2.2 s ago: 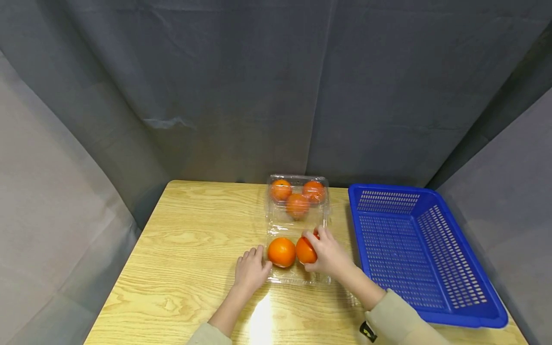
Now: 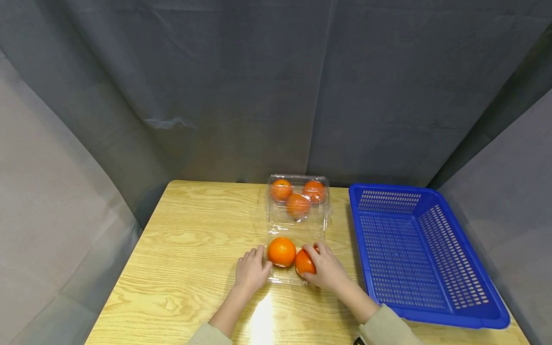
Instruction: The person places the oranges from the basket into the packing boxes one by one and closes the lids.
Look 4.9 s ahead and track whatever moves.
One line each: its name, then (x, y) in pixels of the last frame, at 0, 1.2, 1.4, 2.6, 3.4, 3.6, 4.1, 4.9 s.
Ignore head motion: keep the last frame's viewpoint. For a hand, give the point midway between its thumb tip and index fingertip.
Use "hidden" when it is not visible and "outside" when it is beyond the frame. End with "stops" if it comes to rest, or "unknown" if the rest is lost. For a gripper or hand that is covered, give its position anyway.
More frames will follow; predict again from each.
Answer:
right hand: (310, 258) (331, 206) (333, 198) (331, 194) (332, 196) (333, 197) (336, 207) (338, 235)

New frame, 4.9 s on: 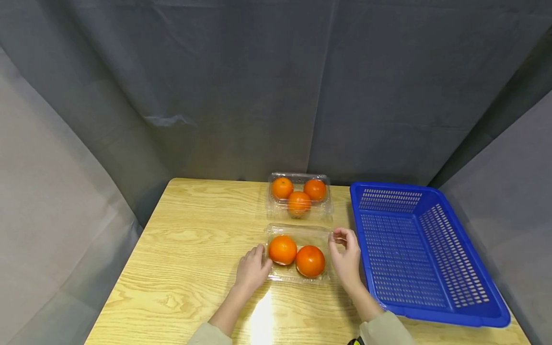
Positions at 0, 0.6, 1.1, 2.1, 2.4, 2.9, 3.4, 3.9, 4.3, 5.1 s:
left hand: (276, 253) (274, 253) (272, 254) (273, 263) (274, 267) (274, 273) (273, 272) (273, 273) (274, 257) (289, 261)
right hand: (339, 233) (335, 254) (335, 261) (338, 268) (334, 275) (332, 278) (332, 278) (333, 277) (335, 265) (323, 268)

